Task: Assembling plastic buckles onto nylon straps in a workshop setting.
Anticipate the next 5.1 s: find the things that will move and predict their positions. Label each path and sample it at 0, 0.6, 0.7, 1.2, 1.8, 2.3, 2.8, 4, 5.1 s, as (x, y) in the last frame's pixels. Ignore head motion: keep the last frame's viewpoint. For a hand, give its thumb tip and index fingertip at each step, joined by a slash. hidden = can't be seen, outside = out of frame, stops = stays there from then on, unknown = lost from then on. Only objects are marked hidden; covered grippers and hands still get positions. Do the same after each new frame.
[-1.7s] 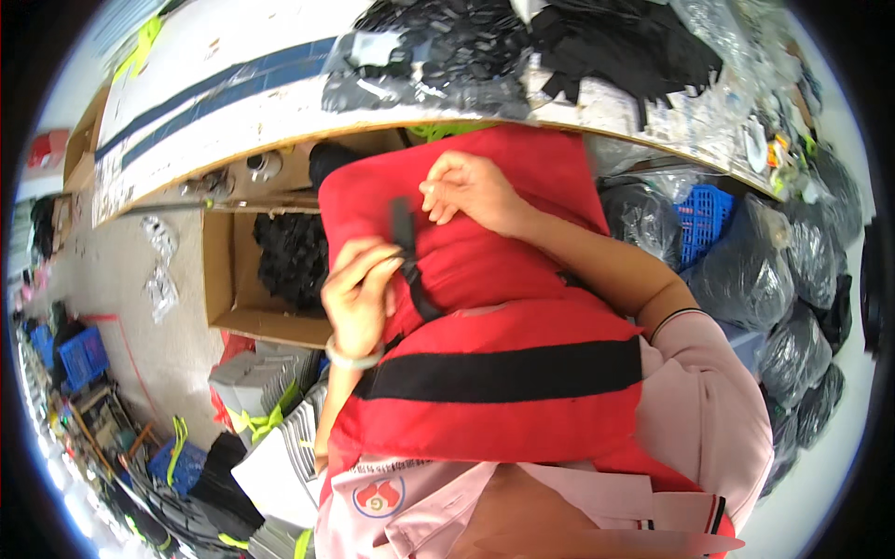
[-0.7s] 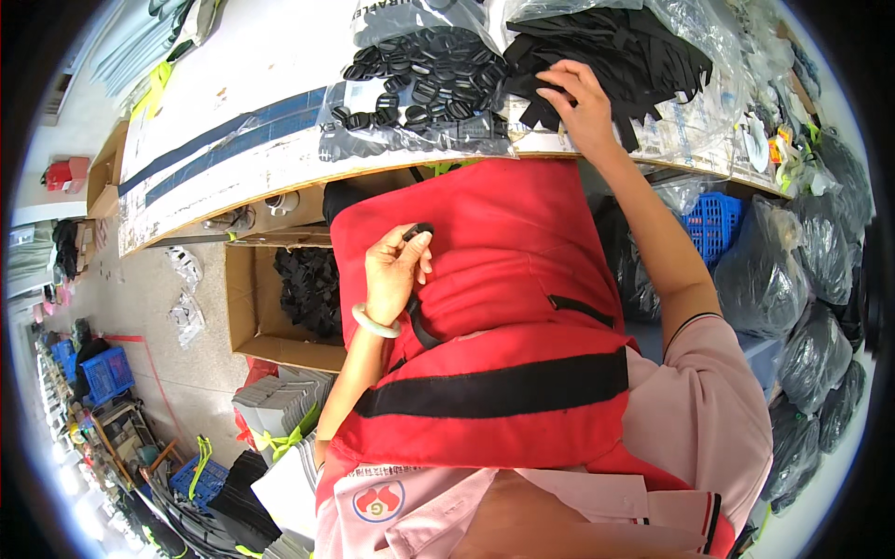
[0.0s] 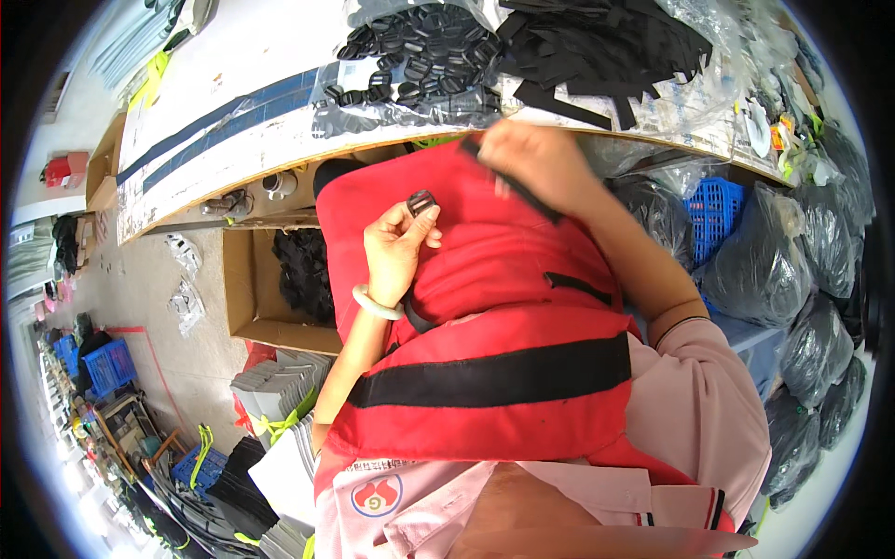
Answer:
black plastic buckle: (421, 204) (429, 193) (420, 188) (419, 185) (408, 202) (406, 202) (413, 202) (355, 288) hidden
black nylon strap: (515, 183) (457, 203) (464, 204) (464, 201) (461, 222) (429, 210) (426, 215) (356, 265) hidden
left hand: (432, 211)/(434, 208) (433, 198)/(432, 187) (429, 196)/(431, 189) (425, 199)/(427, 188) (388, 203)/(412, 202) (401, 199)/(410, 194) (414, 213)/(408, 195) (352, 298)/(347, 277) (420, 29)/(403, 24)
right hand: (494, 148)/(490, 147) (439, 171)/(433, 180) (440, 170)/(435, 176) (435, 171)/(427, 187) (425, 198)/(416, 188) (424, 196)/(427, 199) (423, 203)/(426, 192) (407, 230)/(396, 212) (436, 218)/(434, 219)

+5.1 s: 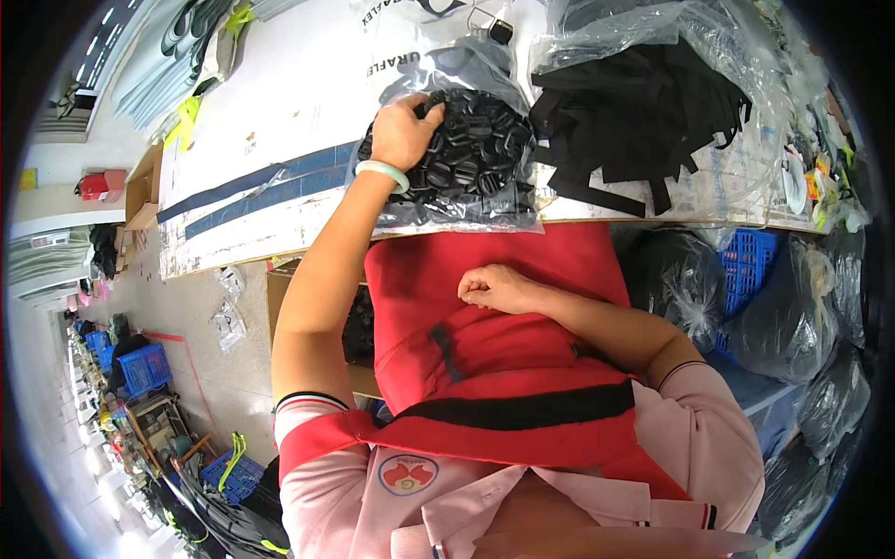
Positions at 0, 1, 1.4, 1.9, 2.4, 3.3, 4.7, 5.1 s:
handful of black plastic buckles: (425, 108) (465, 307) (460, 328) (474, 315) (459, 321) (465, 307) (442, 304) (445, 317)
black plastic buckle: hidden (475, 274) (482, 298) (491, 274) (467, 292) (491, 299) (465, 277) (460, 282)
black nylon strap: (598, 197) (598, 197) (598, 197) (598, 197) (580, 191) (572, 252) (472, 320) (467, 300)
left hand: (444, 107)/(427, 98) (467, 283)/(485, 276) (457, 293)/(476, 305) (484, 296)/(489, 281) (465, 291)/(469, 291) (491, 305)/(487, 304) (465, 292)/(462, 280) (448, 290)/(452, 279)
right hand: (467, 299)/(466, 297) (481, 271)/(473, 266) (484, 295)/(478, 290) (497, 279)/(498, 275) (585, 199)/(593, 191) (561, 259)/(568, 243) (483, 274)/(478, 283) (473, 276)/(463, 275)

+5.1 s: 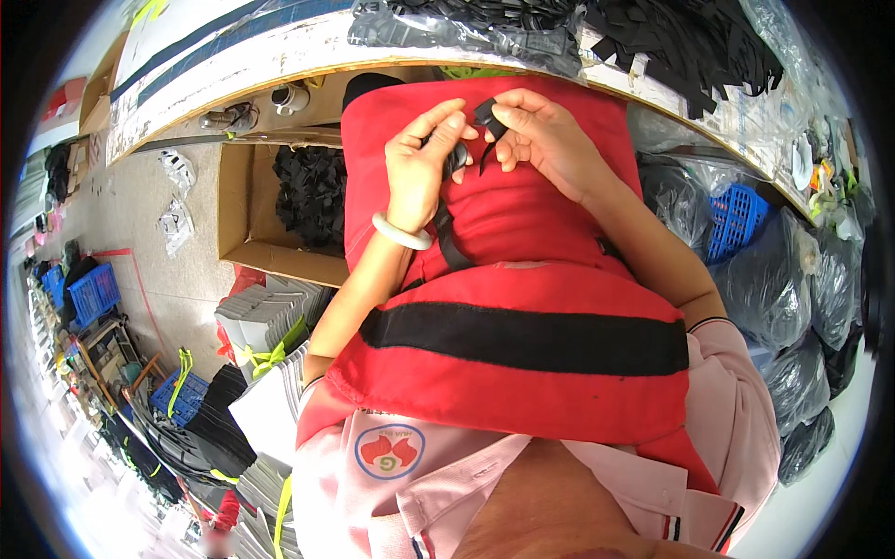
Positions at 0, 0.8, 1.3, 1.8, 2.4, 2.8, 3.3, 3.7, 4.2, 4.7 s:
handful of black plastic buckles: (454, 158) (437, 151) (435, 182) (294, 223) (420, 207) (460, 171) (458, 167) (476, 169) (458, 153) (460, 157)
black plastic buckle: (484, 115) (484, 128) (490, 173) (352, 189) hidden hidden hidden hidden hidden hidden
black nylon strap: (492, 134) (490, 141) (486, 142) (351, 168) hidden hidden hidden hidden hidden hidden
black plastic buckle: hidden hidden hidden hidden (460, 151) (481, 145) (486, 131) (497, 120) (493, 123) (492, 127)
black nylon strap: hidden hidden hidden hidden hidden hidden (660, 84) (519, 154) stops
left hand: (465, 123)/(471, 115) (478, 137)/(478, 121) (481, 176)/(489, 163) (343, 207)/(308, 165) (440, 179)/(445, 162) (483, 151)/(487, 151) (467, 126)/(486, 133) (490, 136)/(498, 128) (492, 140)/(495, 131) (489, 145)/(489, 132)
right hand: (505, 106)/(486, 111) (506, 109)/(495, 114) (501, 124)/(493, 125) (444, 159)/(433, 148) (475, 151)/(475, 153) (498, 152)/(498, 151) (660, 86)/(665, 78) (528, 141)/(521, 148) (519, 125)/(512, 141) (516, 121)/(506, 135)

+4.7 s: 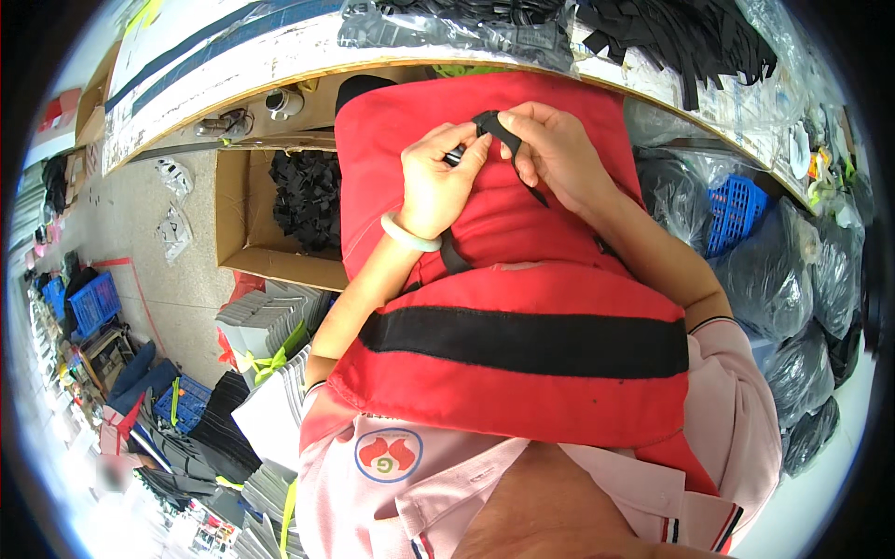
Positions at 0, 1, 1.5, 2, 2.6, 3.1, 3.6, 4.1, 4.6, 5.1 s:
handful of black plastic buckles: (454, 155) (450, 172) (432, 193) (266, 263) (396, 198) (421, 176) (445, 172) (430, 158) (439, 167) (446, 176)
black plastic buckle: (485, 124) (472, 127) (492, 175) hidden hidden hidden hidden hidden hidden hidden
black nylon strap: (513, 150) (485, 146) (489, 154) hidden hidden hidden hidden hidden hidden hidden
black plastic buckle: hidden hidden hidden hidden (444, 155) (429, 138) (467, 127) (464, 122) (470, 129) (461, 128)
black nylon strap: hidden hidden hidden hidden hidden hidden (621, 15) (542, 159) (532, 139) (481, 154)
left hand: (483, 142)/(483, 130) (471, 139)/(470, 125) (479, 184)/(485, 169) (281, 234)/(271, 215) (403, 157)/(415, 141) (417, 140)/(437, 139) (459, 131)/(470, 143) (462, 138)/(464, 129) (468, 148)/(467, 131) (452, 132)/(467, 136)
right hand: (509, 117)/(500, 132) (491, 126)/(497, 145) (500, 119)/(495, 122) (441, 171)/(430, 160) (454, 151)/(453, 153) (583, 67)/(577, 59) (622, 11)/outside (492, 124)/(493, 134) (497, 112)/(487, 129) (488, 134)/(479, 124)

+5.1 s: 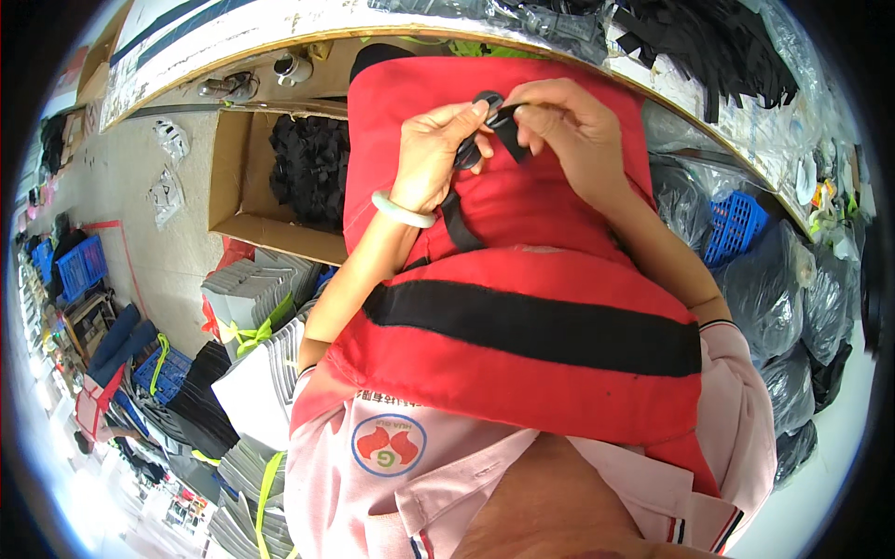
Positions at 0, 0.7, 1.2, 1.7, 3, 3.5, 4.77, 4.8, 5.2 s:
handful of black plastic buckles: (467, 152) (469, 151) hidden hidden (456, 166) (451, 156) (443, 151) stops
black plastic buckle: (488, 105) (492, 105) (504, 141) (492, 159) hidden hidden hidden hidden hidden
black nylon strap: (510, 133) (506, 131) (499, 146) (488, 130) hidden hidden hidden hidden hidden
black plastic buckle: hidden hidden hidden hidden (473, 121) (461, 102) (458, 110) (459, 110) (457, 98)
black nylon strap: hidden hidden hidden hidden (516, 120) (517, 139) (503, 148) (503, 148) (484, 117)
left hand: (479, 108)/(492, 114) (486, 115)/(489, 104) (489, 148)/(501, 136) (469, 166)/(483, 155) (462, 119)/(474, 129) (463, 119)/(472, 115) (442, 110)/(462, 114) (445, 110)/(464, 115) (453, 102)/(461, 98)
right hand: (520, 113)/(511, 102) (507, 116)/(514, 126) (514, 123)/(502, 131) (497, 112)/(494, 107) (489, 121)/(481, 122) (496, 111)/(495, 130) (476, 107)/(463, 109) (476, 107)/(466, 107) (492, 103)/(488, 105)

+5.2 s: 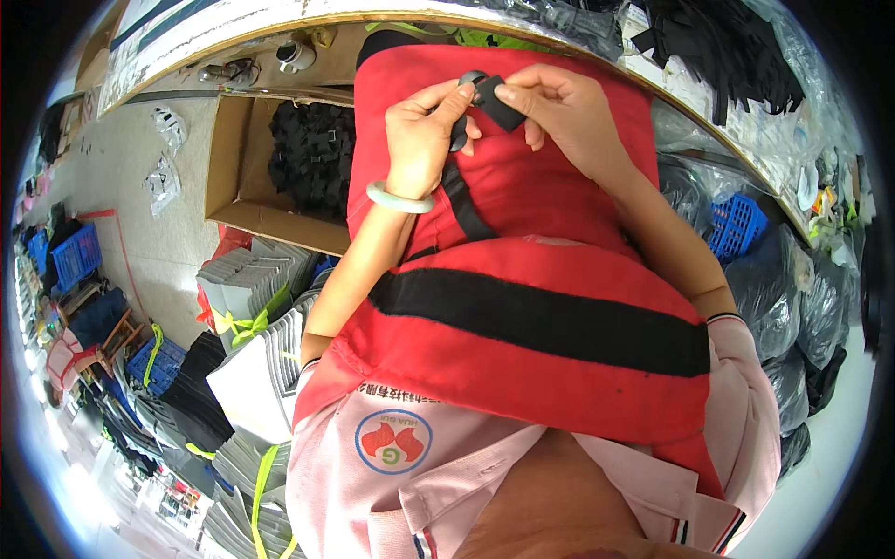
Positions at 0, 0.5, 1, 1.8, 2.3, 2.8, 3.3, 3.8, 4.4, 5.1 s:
handful of black plastic buckles: (459, 134) (465, 143) (376, 158) (280, 186) (444, 141) (461, 151) (443, 150) (451, 160) (450, 148) hidden
black plastic buckle: (474, 87) (488, 96) (494, 126) hidden hidden hidden hidden hidden hidden hidden
black nylon strap: (501, 108) (498, 119) (488, 135) hidden hidden hidden hidden hidden hidden hidden
black plastic buckle: hidden hidden hidden hidden (442, 100) (472, 103) (455, 98) (463, 120) (475, 112) (480, 103)
black nylon strap: hidden hidden hidden hidden hidden (525, 124) (532, 135) (529, 148) (487, 117) (479, 104)
left hand: (469, 91)/(476, 87) (480, 105)/(485, 90) (485, 135)/(491, 119) (264, 177)/(272, 155) (451, 105)/(464, 90) (449, 95)/(473, 107) (440, 102)/(465, 105) (448, 112)/(464, 140) (454, 105)/(471, 109) (474, 119)/(475, 101)
right hand: (511, 93)/(505, 96) (504, 100)/(503, 110) (508, 111)/(502, 117) (543, 86)/(536, 74) outside (523, 105)/(516, 109) (509, 104)/(497, 115) (492, 117)/(485, 128) (500, 108)/(492, 97) (503, 94)/(491, 97)

